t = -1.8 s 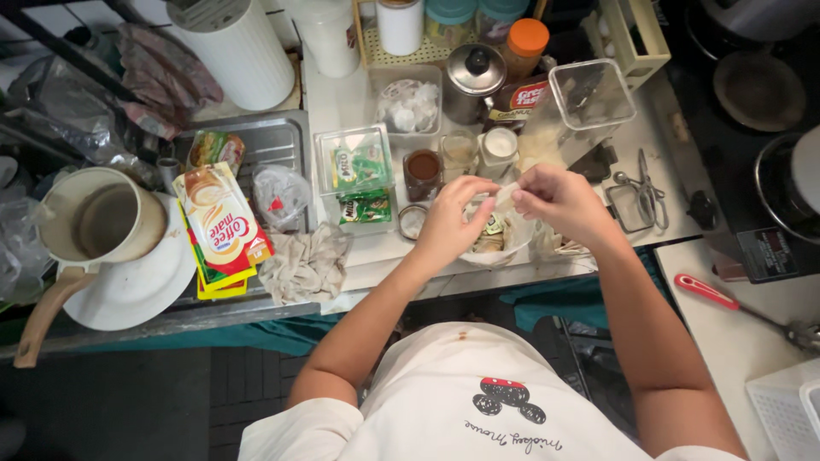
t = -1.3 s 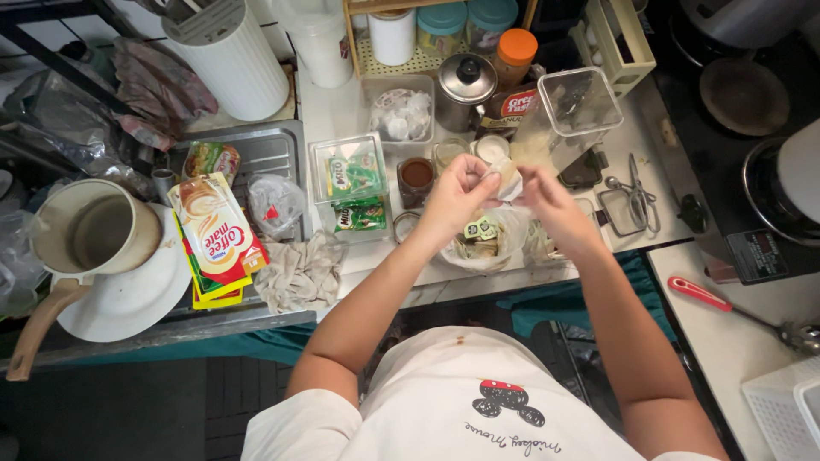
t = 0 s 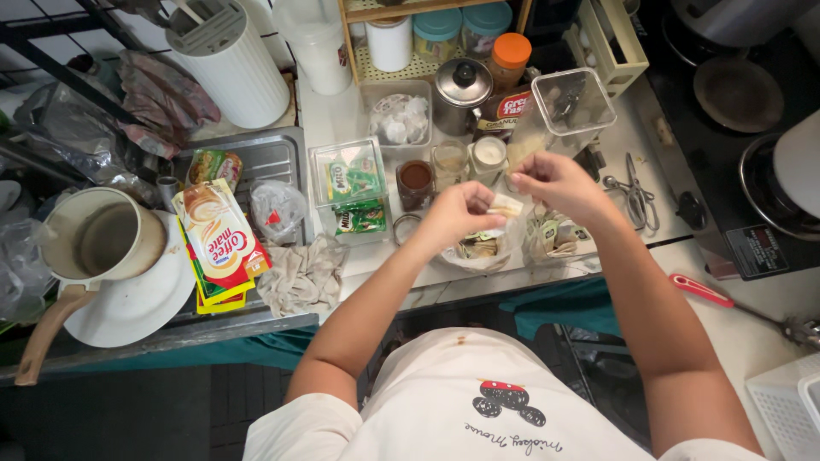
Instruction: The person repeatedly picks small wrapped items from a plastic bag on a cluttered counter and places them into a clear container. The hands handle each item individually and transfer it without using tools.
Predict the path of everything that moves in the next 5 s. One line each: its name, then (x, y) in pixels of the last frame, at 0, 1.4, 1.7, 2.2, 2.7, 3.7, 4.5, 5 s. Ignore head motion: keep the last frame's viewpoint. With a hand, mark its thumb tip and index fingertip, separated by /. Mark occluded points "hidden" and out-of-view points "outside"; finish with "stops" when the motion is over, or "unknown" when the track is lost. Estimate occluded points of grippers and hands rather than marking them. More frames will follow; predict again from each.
tea bag with green tag: (506, 205) (555, 201) (554, 225) hidden hidden hidden hidden hidden
tea bag with green tag: hidden hidden hidden hidden hidden (500, 200) (499, 173) (505, 178)
left hand: (503, 220)/(496, 204) (501, 190)/(499, 190) (494, 202)/(491, 193) (477, 202)/(473, 192) (461, 223)/(457, 214) (496, 205)/(494, 192) (492, 178)/(486, 176) (492, 190)/(485, 190)
right hand: (515, 180)/(517, 182) (552, 209)/(558, 200) (566, 235)/(564, 228) (554, 243)/(549, 232) (490, 239)/(482, 231) (501, 220)/(508, 194) (502, 218)/(487, 217) (547, 185)/(530, 187)

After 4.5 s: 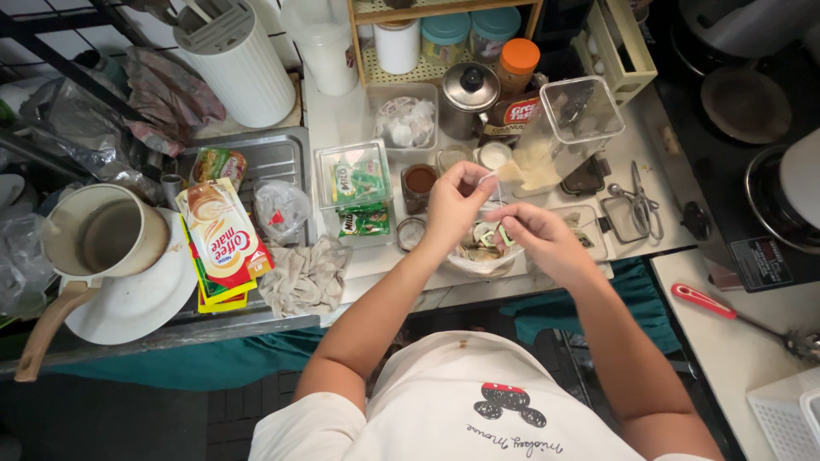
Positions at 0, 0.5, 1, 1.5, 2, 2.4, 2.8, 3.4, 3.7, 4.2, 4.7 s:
thin clear plastic bag of tea bags: (487, 246) (487, 246) (487, 246) (487, 246) (487, 246) (487, 246) (487, 246) (487, 246) (476, 237) (464, 246) (482, 239)
tea bag with green tag: (502, 175) (508, 181) (505, 168) (527, 210) (550, 216) (559, 226) (562, 233) hidden hidden hidden hidden
left hand: (496, 180)/(489, 178) (495, 192)/(488, 192) (494, 179)/(494, 185) (520, 197)/(519, 202) (528, 207)/(539, 213) (542, 216)/(548, 215) (532, 218)/(535, 214) (481, 205)/(475, 195) (450, 236)/(453, 222) (438, 244)/(445, 233) (481, 214)/(480, 202)
right hand: (505, 221)/(490, 219) (550, 189)/(534, 190) (508, 227)/(506, 211) (538, 207)/(542, 169) (561, 210)/(563, 206) (571, 223)/(569, 218) (581, 236)/(580, 229) (573, 236)/(576, 219) (507, 231)/(505, 225) (463, 251)/(459, 241) (500, 208)/(496, 200)

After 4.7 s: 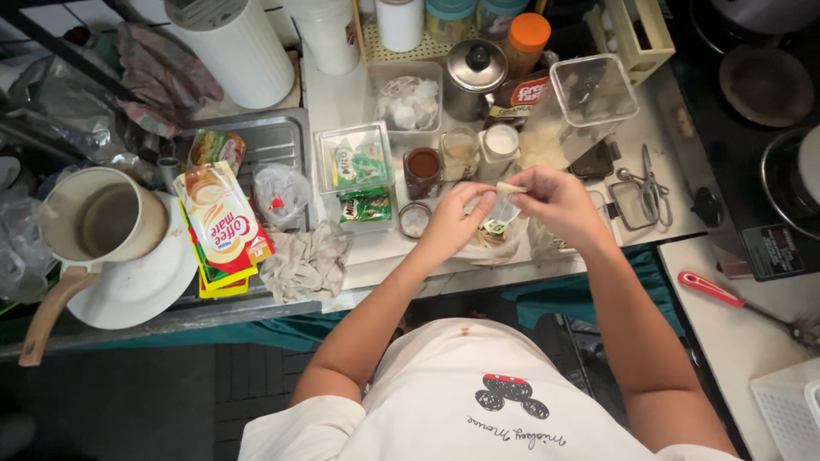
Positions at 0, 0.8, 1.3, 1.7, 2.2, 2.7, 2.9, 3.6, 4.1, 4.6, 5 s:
thin clear plastic bag of tea bags: (493, 232) (493, 232) (493, 232) (495, 229) (481, 229) (479, 227) (492, 228) (507, 220) stops
tea bag with green tag: (509, 197) (568, 188) (557, 208) hidden hidden hidden hidden hidden hidden hidden hidden
tea bag with green tag: hidden hidden hidden hidden hidden hidden (496, 190) (558, 186) (628, 182) (580, 229) (590, 211)
left hand: (491, 202)/(490, 189) (534, 216)/(533, 200) (507, 208)/(509, 194) (488, 204)/(489, 190) (450, 215)/(467, 205) (454, 210)/(470, 194) (482, 200)/(485, 188) (543, 190)/(546, 182) (588, 242)/(588, 233) (561, 210)/(580, 200) (591, 193)/(596, 182)
right hand: (512, 196)/(507, 187) (570, 199)/(571, 189) (564, 206)/(561, 201) (562, 223)/(559, 200) (481, 230)/(476, 226) (490, 225)/(483, 216) (504, 217)/(506, 209) (562, 191)/(562, 181) (639, 179)/(644, 174) (581, 229)/(584, 208) (589, 215)/(596, 188)

